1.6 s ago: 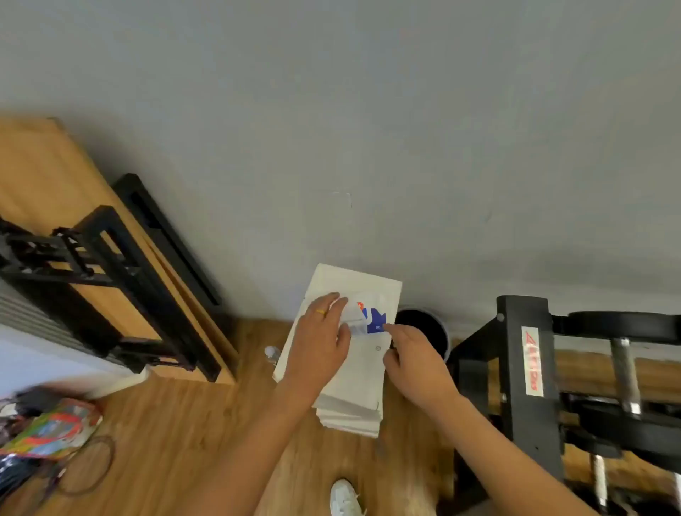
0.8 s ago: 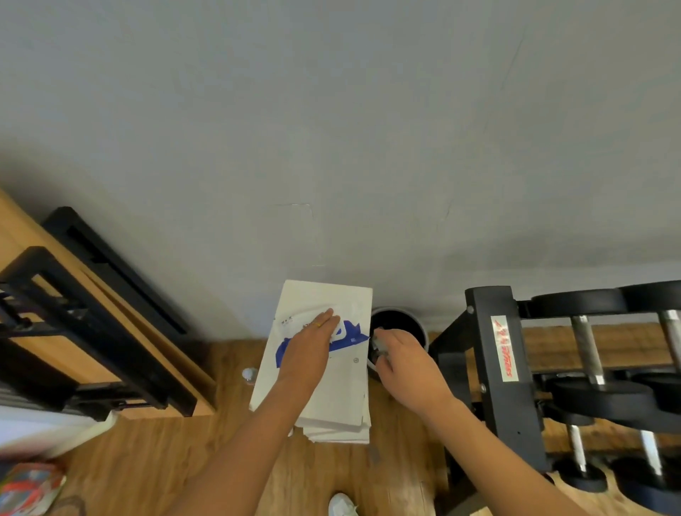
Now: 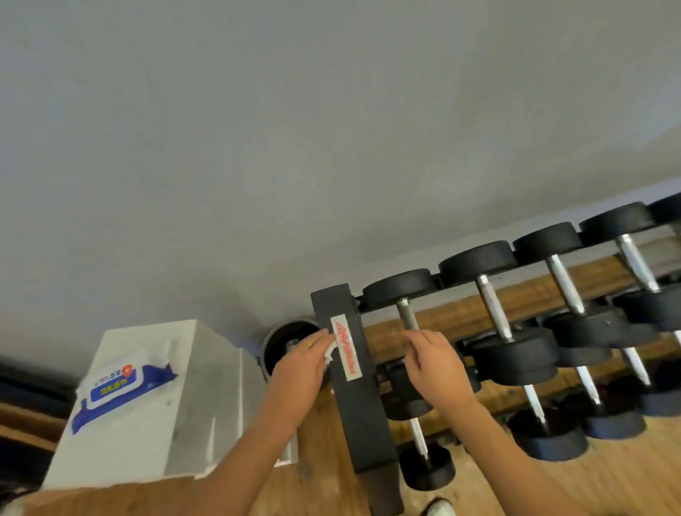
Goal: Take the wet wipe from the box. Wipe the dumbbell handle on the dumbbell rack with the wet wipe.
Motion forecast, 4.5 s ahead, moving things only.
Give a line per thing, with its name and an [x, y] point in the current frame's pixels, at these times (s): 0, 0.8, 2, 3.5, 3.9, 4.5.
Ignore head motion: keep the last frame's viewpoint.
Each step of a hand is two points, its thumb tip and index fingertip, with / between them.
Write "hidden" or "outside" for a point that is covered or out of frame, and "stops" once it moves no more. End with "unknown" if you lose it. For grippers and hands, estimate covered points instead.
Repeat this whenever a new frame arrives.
white wet wipe: [330, 351] [424, 288] [422, 307] [417, 316] [421, 322] [430, 348]
left hand: [326, 359]/[333, 333] [413, 292]/[428, 265] [352, 337]/[338, 317] stops
right hand: [410, 351]/[405, 333] [439, 347]/[436, 336] [431, 303]/[425, 296] [419, 315]/[414, 311] [420, 317]/[416, 311] [426, 345]/[423, 340]

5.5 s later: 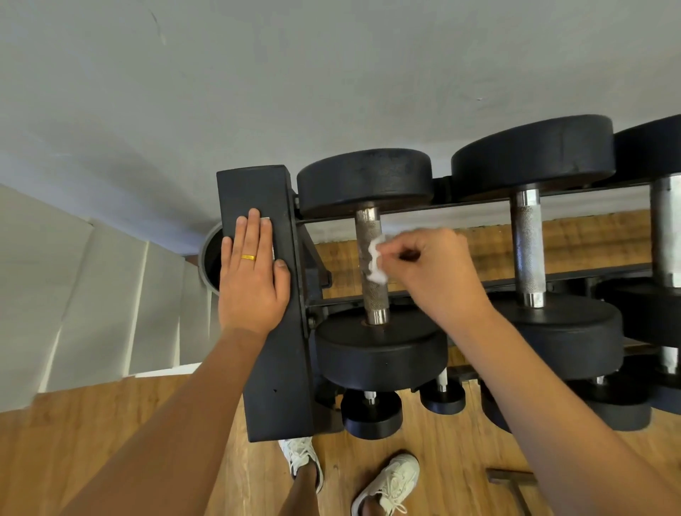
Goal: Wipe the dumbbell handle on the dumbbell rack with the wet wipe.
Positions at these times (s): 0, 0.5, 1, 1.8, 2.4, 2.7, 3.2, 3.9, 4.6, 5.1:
white wet wipe: [376, 261] [385, 305] [369, 230] [377, 302] [377, 256] [363, 223] [369, 271] [356, 312] [350, 289] [345, 272]
right hand: [381, 257]/[376, 248] [388, 303]/[381, 296] [376, 228]/[374, 213] [384, 293]/[382, 307] [383, 256]/[372, 244] [403, 253]/[370, 223] [442, 287]/[371, 275] [419, 311]/[363, 308] [390, 252]/[347, 239] [415, 276]/[348, 271]

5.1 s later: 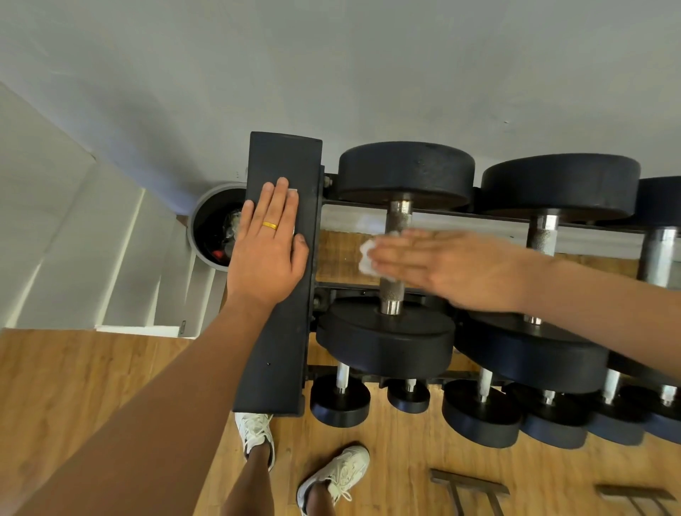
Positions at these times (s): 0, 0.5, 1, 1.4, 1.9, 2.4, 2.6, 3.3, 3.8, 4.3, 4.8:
white wet wipe: [368, 257] [372, 247] [377, 278] [383, 273] [387, 258] [541, 260] [569, 250] [561, 251] [561, 275] [554, 278] [555, 291]
left hand: [294, 233]/[286, 188] [293, 232]/[285, 188] [294, 232]/[286, 189] [295, 233]/[287, 190] [295, 232]/[289, 192] [453, 211]/[461, 169] [470, 200]/[464, 167] [478, 210]/[466, 168] [477, 209]/[465, 169] [477, 205]/[470, 170] [479, 204]/[469, 170]
right hand: [436, 274]/[373, 257] [439, 265]/[376, 250] [405, 287]/[369, 280] [428, 310]/[381, 284] [416, 275]/[401, 255] [557, 252]/[551, 228] [584, 253]/[579, 234] [569, 236]/[561, 230] [556, 257]/[566, 247] [554, 260]/[551, 251] [554, 279]/[549, 271]

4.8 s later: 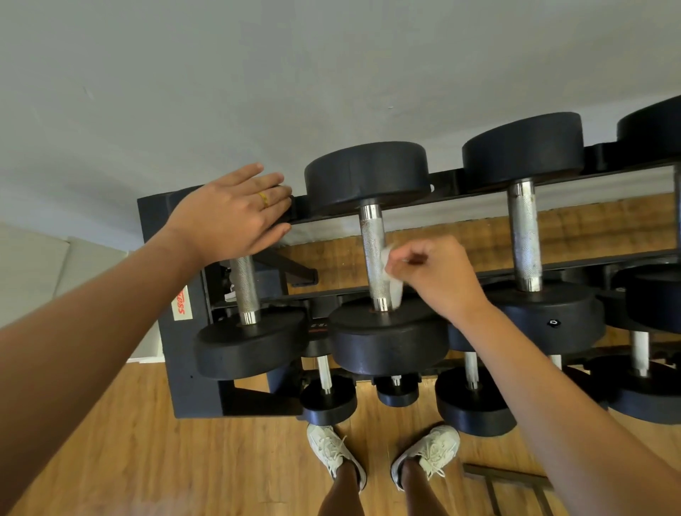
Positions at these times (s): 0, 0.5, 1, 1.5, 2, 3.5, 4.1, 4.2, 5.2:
white wet wipe: [392, 277] [384, 226] [379, 234] [382, 249] [394, 278] [391, 303] [371, 216] [374, 227] [384, 296]
left hand: [287, 216]/[283, 187] [287, 216]/[283, 188] [285, 217]/[283, 190] [277, 228]/[285, 201] stops
right hand: [387, 265]/[384, 258] [383, 222]/[385, 205] [377, 218]/[375, 210] [381, 236]/[378, 228] [393, 274]/[389, 263] [387, 301]/[382, 294] [378, 235]/[373, 219] [385, 255]/[377, 240] [411, 300]/[384, 295]

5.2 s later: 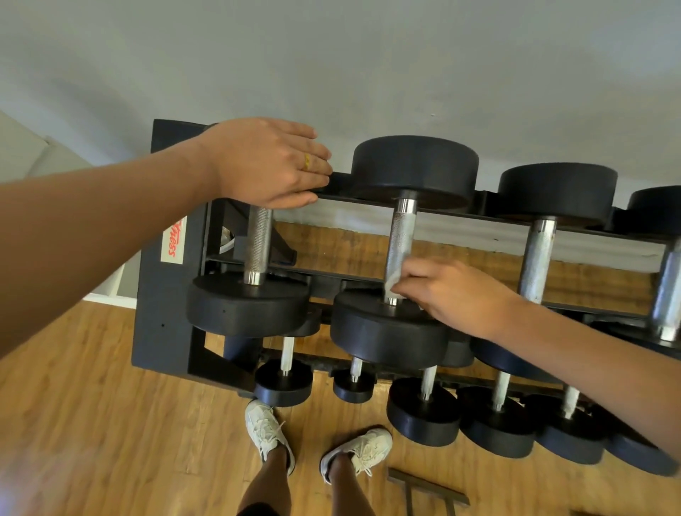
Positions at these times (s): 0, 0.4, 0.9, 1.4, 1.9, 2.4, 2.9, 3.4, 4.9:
white wet wipe: [395, 290] [382, 219] [374, 247] [374, 240] [379, 220] [368, 256] [371, 256] [368, 284] [558, 243]
left hand: [318, 191]/[324, 171] [317, 192]/[325, 171] [317, 193]/[325, 171] [318, 192]/[324, 171] [318, 191]/[324, 171] [318, 190]/[324, 170] [317, 190]/[324, 171] [317, 192]/[324, 171] [475, 217]/[468, 182]
right hand: [420, 301]/[396, 290] [424, 242]/[391, 221] [417, 273]/[384, 247] [414, 265]/[387, 239] [410, 264]/[390, 233] [403, 282]/[375, 254] [417, 292]/[379, 268] [408, 300]/[372, 296] [559, 247]/[557, 235]

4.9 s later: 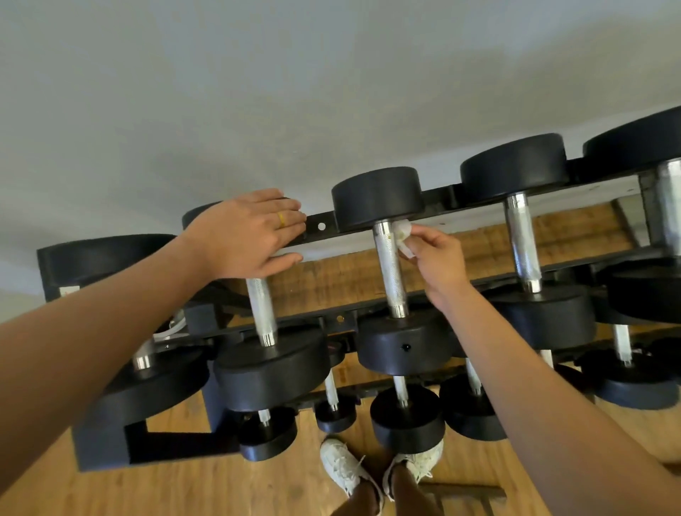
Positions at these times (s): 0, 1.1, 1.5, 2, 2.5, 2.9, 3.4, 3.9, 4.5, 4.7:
white wet wipe: [403, 237] [399, 234] [397, 233] [398, 238] [403, 265] [408, 281] [403, 238] [401, 260] [404, 270] [410, 299]
right hand: [407, 241]/[399, 230] [402, 242]/[398, 228] [397, 236]/[397, 226] [398, 241]/[396, 231] [404, 268]/[401, 258] [407, 282]/[404, 273] [409, 240]/[409, 227] [406, 262]/[402, 252] [405, 270]/[402, 260] [409, 298]/[405, 290]

